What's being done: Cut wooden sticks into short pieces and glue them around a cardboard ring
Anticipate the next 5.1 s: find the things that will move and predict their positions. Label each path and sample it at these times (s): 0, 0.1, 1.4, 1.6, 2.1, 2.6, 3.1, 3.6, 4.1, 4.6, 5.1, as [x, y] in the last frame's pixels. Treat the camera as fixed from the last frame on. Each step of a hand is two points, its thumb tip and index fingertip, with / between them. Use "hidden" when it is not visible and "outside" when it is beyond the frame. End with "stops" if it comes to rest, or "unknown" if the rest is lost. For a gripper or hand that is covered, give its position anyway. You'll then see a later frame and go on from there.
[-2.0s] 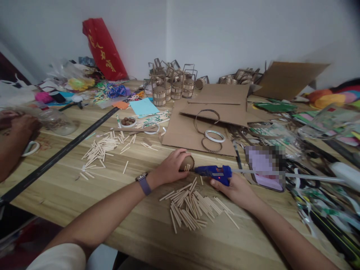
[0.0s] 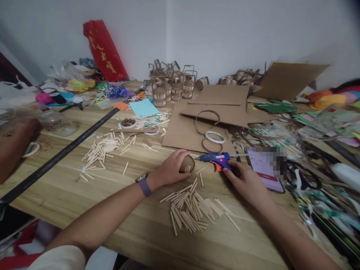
blue hot glue gun: [219, 160] [219, 160] [220, 162] [220, 162] [220, 162] [220, 162] [218, 161] [223, 158] [226, 167] [221, 174] [220, 175]
short wooden stick: [200, 171] [200, 171] [194, 171] [194, 171] [192, 170] [192, 171] [190, 171] [189, 170] [189, 171] hidden hidden
right hand: [224, 168]/[224, 164] [223, 168]/[224, 163] [196, 173]/[194, 176] [195, 172]/[194, 175] [194, 172]/[193, 175] [194, 172]/[193, 175] [222, 165]/[226, 165] [222, 169]/[225, 170] [217, 175]/[220, 179] [213, 178]/[218, 186] [212, 180]/[214, 186]

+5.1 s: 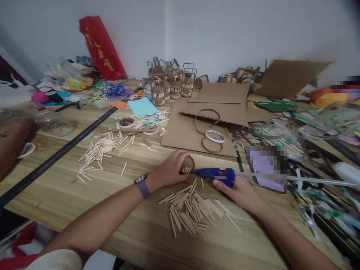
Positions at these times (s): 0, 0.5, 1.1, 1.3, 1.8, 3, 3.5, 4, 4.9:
blue hot glue gun: [220, 175] [219, 176] [219, 176] [219, 176] [222, 171] [220, 162] stops
short wooden stick: [202, 182] [202, 182] [202, 182] [202, 182] [202, 182] hidden [195, 172] [192, 171] [191, 171]
right hand: [212, 180]/[214, 186] [211, 180]/[210, 183] [211, 179]/[208, 181] [211, 179]/[207, 179] [213, 174]/[215, 182] [210, 179]/[203, 179] [198, 170]/[195, 173] [195, 170]/[191, 172] [195, 171]/[190, 171]

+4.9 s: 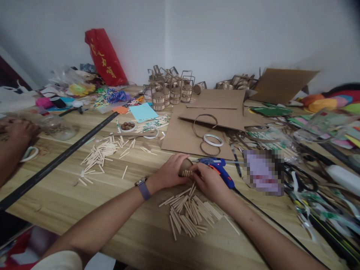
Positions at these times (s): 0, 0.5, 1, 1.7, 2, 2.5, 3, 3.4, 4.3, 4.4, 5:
blue hot glue gun: [218, 165] [218, 165] [216, 165] [224, 171] [221, 175] [217, 178] stops
right hand: [194, 174]/[190, 174] [208, 169]/[204, 168] [217, 174]/[219, 170] [214, 177]/[220, 186] [211, 180]/[211, 182] [209, 184]/[205, 181] stops

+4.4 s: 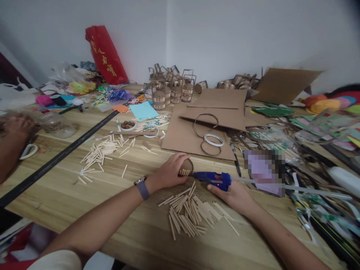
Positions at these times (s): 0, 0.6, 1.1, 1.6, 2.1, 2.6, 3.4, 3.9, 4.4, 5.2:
blue hot glue gun: [216, 179] [216, 179] [220, 164] [218, 163] [220, 165] [220, 165] [220, 165] [220, 165] [220, 165] [222, 163]
short wooden stick: [192, 188] [192, 188] [192, 188] [192, 188] [191, 186] [191, 173] [190, 172] stops
right hand: [208, 184]/[202, 180] [207, 184]/[203, 181] [215, 171]/[215, 172] [214, 176]/[211, 175] [199, 187]/[190, 187] [192, 174]/[192, 176] [192, 174]/[190, 177] [192, 174]/[189, 176] [203, 170]/[201, 169] [225, 173]/[224, 170]

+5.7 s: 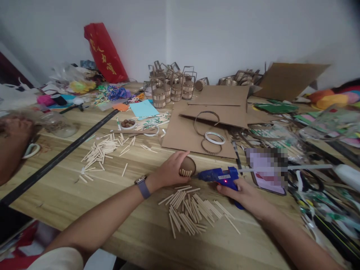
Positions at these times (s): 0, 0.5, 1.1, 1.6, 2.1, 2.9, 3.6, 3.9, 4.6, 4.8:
blue hot glue gun: [223, 177] [223, 181] [222, 182] [221, 182] [221, 182] [225, 178] [220, 165] stops
short wooden stick: [193, 190] [193, 190] [193, 190] [193, 190] [193, 190] [193, 190] [193, 190] [191, 190] [197, 186] [199, 182]
right hand: [215, 187]/[216, 190] [213, 188]/[211, 189] [212, 189]/[210, 189] [212, 189]/[209, 188] [212, 188]/[207, 183] [214, 183]/[213, 182] [205, 189]/[203, 193] [194, 188]/[193, 195] [201, 183]/[197, 186] [205, 182]/[199, 181]

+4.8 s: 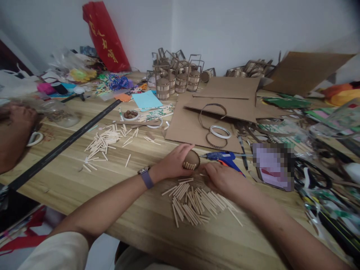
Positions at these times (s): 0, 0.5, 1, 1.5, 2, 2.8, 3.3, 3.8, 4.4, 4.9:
blue hot glue gun: [226, 159] [226, 159] [226, 159] [226, 159] [226, 159] [226, 160] [226, 158] [235, 168] [226, 175] [224, 176]
short wooden stick: [202, 175] [200, 167] [196, 167] [196, 168] [196, 167] [194, 166] [194, 166] hidden hidden hidden
right hand: [209, 176]/[202, 174] [202, 167]/[198, 170] [198, 167]/[194, 170] [196, 167]/[194, 171] [197, 167]/[194, 167] [228, 167]/[230, 165] [231, 168]/[230, 166] [226, 174]/[225, 180] [217, 180]/[214, 179] [216, 181]/[212, 181]

